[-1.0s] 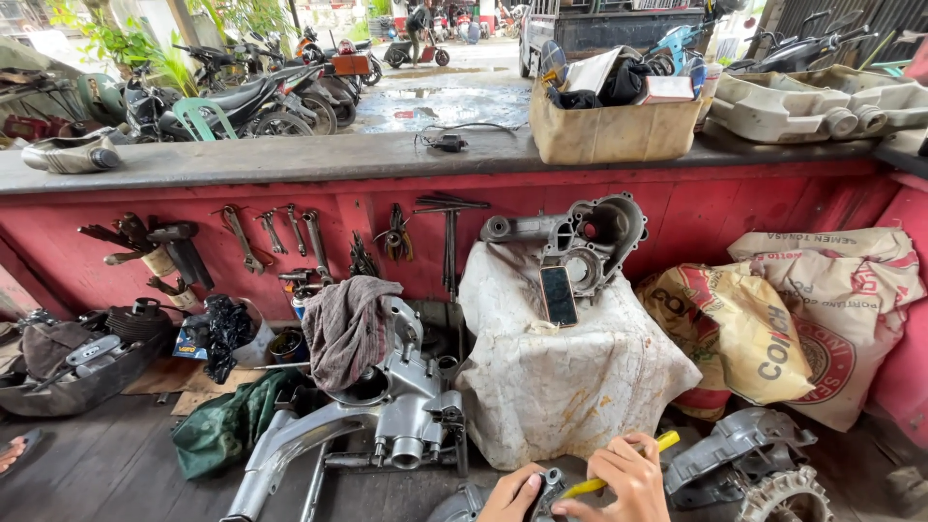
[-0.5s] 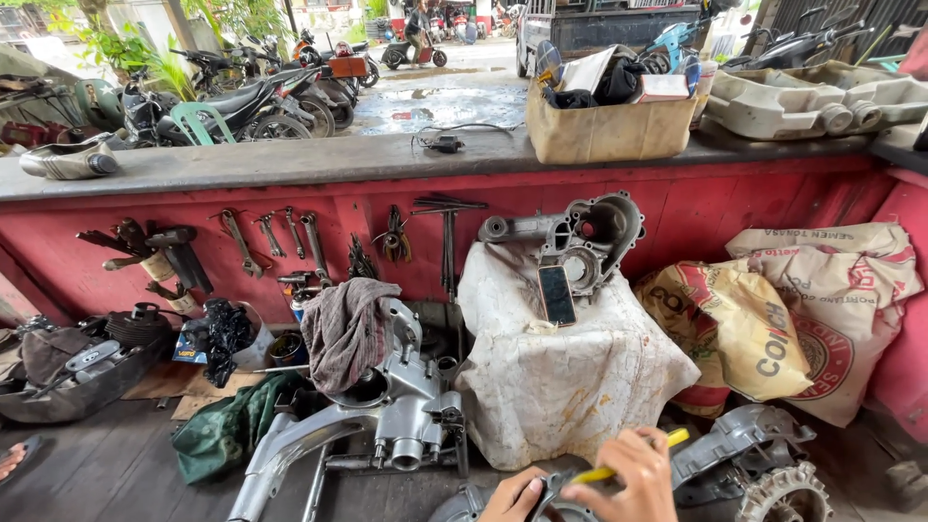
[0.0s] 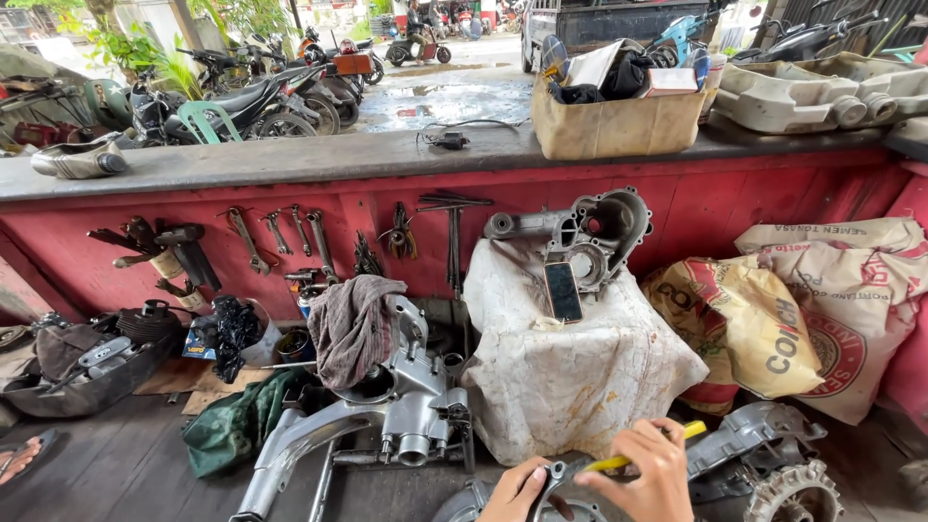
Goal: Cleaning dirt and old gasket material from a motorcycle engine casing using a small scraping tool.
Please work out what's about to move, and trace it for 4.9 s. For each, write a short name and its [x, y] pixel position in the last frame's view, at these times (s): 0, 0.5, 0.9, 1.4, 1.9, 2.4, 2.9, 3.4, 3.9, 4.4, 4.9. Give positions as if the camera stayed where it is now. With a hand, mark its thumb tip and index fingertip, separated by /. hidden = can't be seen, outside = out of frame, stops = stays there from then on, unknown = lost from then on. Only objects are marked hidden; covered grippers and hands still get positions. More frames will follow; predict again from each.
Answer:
yellow-handled scraping knife: [635, 454] [628, 455] [633, 457] [626, 459] [622, 461] [630, 457] [631, 455] [618, 468] [633, 455] stops
left hand: [550, 462]/[569, 477] [542, 460]/[562, 478] [547, 461]/[566, 479] [546, 464]/[562, 478] [545, 465]/[557, 480] [543, 462]/[558, 478] [546, 463]/[560, 480] [541, 468]/[554, 476] [557, 484]/[558, 496] [551, 466]/[553, 494] [538, 458]/[555, 471]
right hand: [576, 479]/[613, 467] [565, 490]/[606, 475] [570, 483]/[609, 471] [566, 491]/[607, 482] [560, 483]/[608, 484] [569, 482]/[608, 475] [569, 476]/[615, 474] [550, 503]/[597, 485] [565, 481]/[609, 474] [572, 480]/[621, 470] [570, 482]/[621, 473]

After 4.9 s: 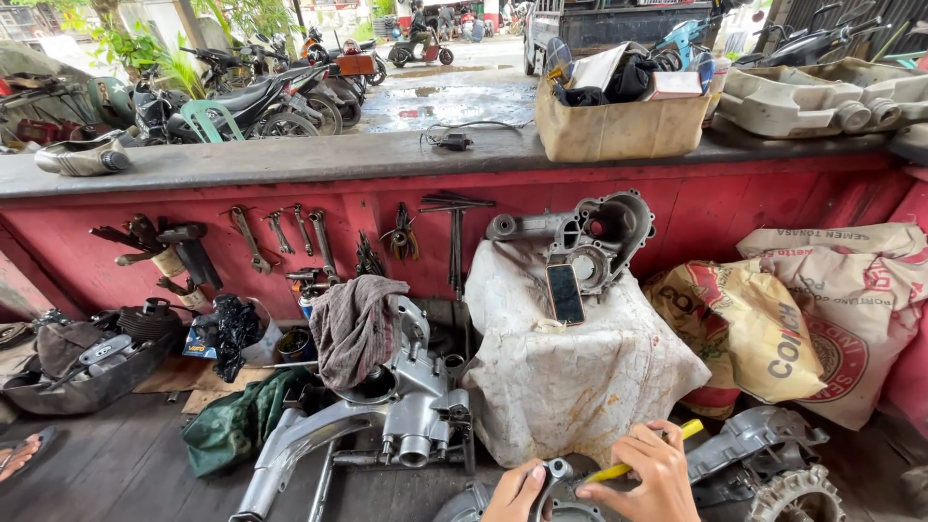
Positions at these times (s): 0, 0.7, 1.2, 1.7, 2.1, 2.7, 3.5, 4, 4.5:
left hand: [542, 461]/[559, 475] [551, 463]/[557, 491] [546, 460]/[552, 488] [552, 470]/[545, 501] [557, 466]/[558, 499] [551, 463]/[565, 472] [554, 478]/[550, 472] [549, 473]/[550, 475] [549, 469]/[552, 473]
right hand: [575, 486]/[626, 477] [561, 501]/[605, 490] [566, 491]/[618, 485] [568, 487]/[620, 490] [581, 477]/[628, 476] [566, 491]/[616, 485] [567, 485]/[612, 480] stops

